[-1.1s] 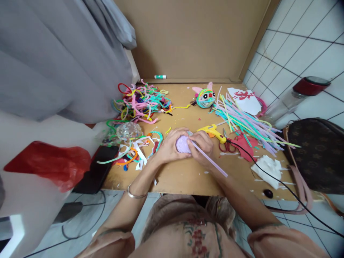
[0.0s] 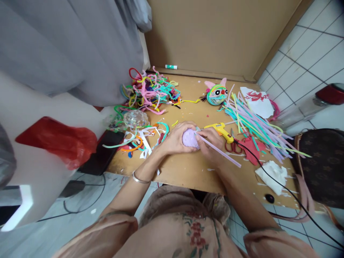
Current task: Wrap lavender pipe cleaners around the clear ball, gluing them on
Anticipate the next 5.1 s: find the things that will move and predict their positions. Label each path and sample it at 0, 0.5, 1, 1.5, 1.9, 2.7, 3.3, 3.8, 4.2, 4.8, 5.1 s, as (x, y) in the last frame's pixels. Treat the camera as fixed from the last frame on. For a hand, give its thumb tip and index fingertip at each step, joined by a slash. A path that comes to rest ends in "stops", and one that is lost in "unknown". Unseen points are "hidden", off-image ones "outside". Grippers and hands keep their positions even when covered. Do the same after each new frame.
lavender pipe cleaner: (218, 150) (215, 154) (217, 153) (213, 155) (218, 149) (212, 126) (193, 128) (193, 124) (185, 118) (186, 119) (186, 121)
yellow hot glue gun: (220, 130) (220, 130) (220, 130) (220, 130) (220, 130) (220, 130) (220, 130) (216, 128) (222, 117) (215, 121) (215, 121)
left hand: (195, 149)/(196, 131) (195, 150)/(195, 132) (195, 151)/(195, 132) (195, 150)/(195, 132) (196, 150)/(195, 132) (196, 150)/(196, 132) (194, 146)/(192, 127) (193, 143)/(188, 125) (190, 143)/(187, 126) (191, 145)/(190, 127) (191, 146)/(190, 127)
right hand: (197, 136)/(195, 136) (196, 137)/(194, 136) (196, 137)/(194, 136) (196, 137)/(194, 136) (197, 136)/(193, 135) (196, 133)/(194, 135) (206, 125)/(207, 117) (215, 132)/(222, 132) (220, 124)/(226, 120) (213, 127)/(220, 122) (214, 128)/(219, 122)

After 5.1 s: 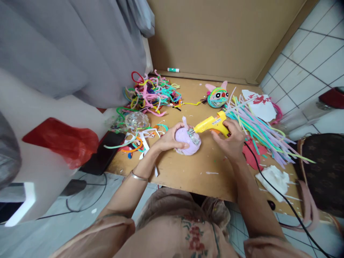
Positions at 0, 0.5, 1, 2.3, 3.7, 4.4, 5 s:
lavender pipe cleaner: (185, 123) (185, 124) (184, 123) (184, 124) (215, 142) (208, 155) (207, 156)
yellow hot glue gun: (214, 124) (214, 124) (215, 124) (217, 122) (220, 133) stops
left hand: (189, 148)/(189, 130) (189, 148)/(189, 130) (189, 148)/(189, 130) (189, 149)/(188, 130) (189, 150)/(189, 132) (189, 141)/(189, 132) (188, 139)/(188, 132)
right hand: (213, 130)/(218, 125) (215, 131)/(219, 125) (214, 131)/(219, 126) (216, 129)/(220, 125) (197, 140)/(197, 142) (196, 144)/(196, 149) (195, 145)/(194, 150)

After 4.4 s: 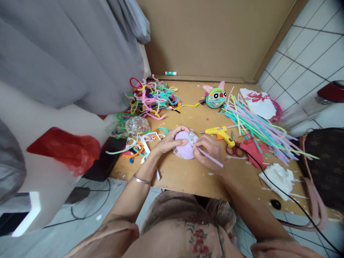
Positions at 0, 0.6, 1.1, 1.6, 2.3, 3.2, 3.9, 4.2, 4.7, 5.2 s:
left hand: (188, 143)/(188, 134) (188, 141)/(188, 134) (188, 141)/(188, 134) (187, 141)/(188, 134) (189, 139)/(188, 134) (186, 131)/(191, 135) (187, 140)/(191, 135) stops

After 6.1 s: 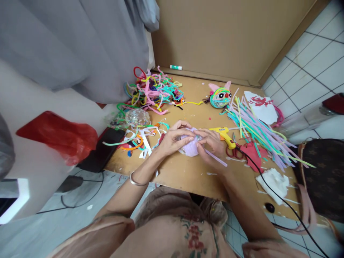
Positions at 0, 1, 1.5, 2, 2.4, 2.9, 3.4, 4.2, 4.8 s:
lavender pipe cleaner: (214, 156) (215, 157) (193, 156) (201, 149) (211, 144) (209, 145) (207, 145) (209, 148) (207, 148)
left hand: (193, 140)/(194, 138) (200, 161)/(199, 137) (194, 151)/(197, 134) (196, 151)/(200, 134) (195, 148)/(196, 131) (195, 148)/(197, 131) (197, 145)/(197, 131) (198, 144)/(197, 130) (192, 139)/(197, 130)
right hand: (197, 144)/(197, 147) (197, 144)/(199, 145) (194, 145)/(195, 143) (200, 142)/(195, 138) (202, 141)/(198, 140) (199, 142)/(196, 141) stops

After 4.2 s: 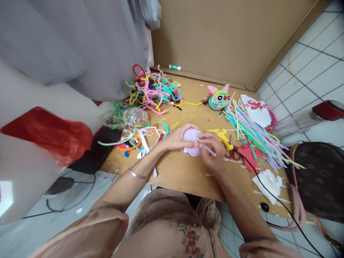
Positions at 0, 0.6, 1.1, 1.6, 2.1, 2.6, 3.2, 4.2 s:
left hand: (197, 146)/(197, 132) (191, 140)/(197, 131) (191, 141)/(196, 132) (192, 142)/(197, 133) (192, 142)/(197, 134) (192, 142)/(197, 131) (192, 141)/(198, 133) (196, 142)/(200, 131)

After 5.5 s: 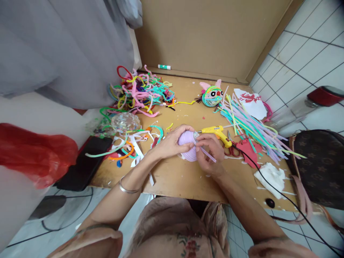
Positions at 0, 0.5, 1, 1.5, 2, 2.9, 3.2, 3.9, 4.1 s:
clear ball wrapped in lavender: (188, 145) (188, 146) (188, 146) (187, 139) (184, 136) (186, 143) stops
lavender pipe cleaner: (207, 153) (207, 153) (195, 143) (184, 128) (183, 122) (183, 128) stops
yellow hot glue gun: (218, 133) (218, 133) (218, 133) (215, 131) (223, 123) (214, 122) stops
left hand: (192, 145)/(194, 133) (192, 146)/(195, 133) (192, 158)/(194, 134) (189, 147)/(187, 126) (186, 144)/(184, 123) (186, 151)/(189, 129) stops
right hand: (198, 147)/(196, 147) (198, 147)/(196, 146) (196, 146)/(196, 144) (212, 134)/(222, 133) (221, 128)/(228, 126) (213, 130)/(220, 126) stops

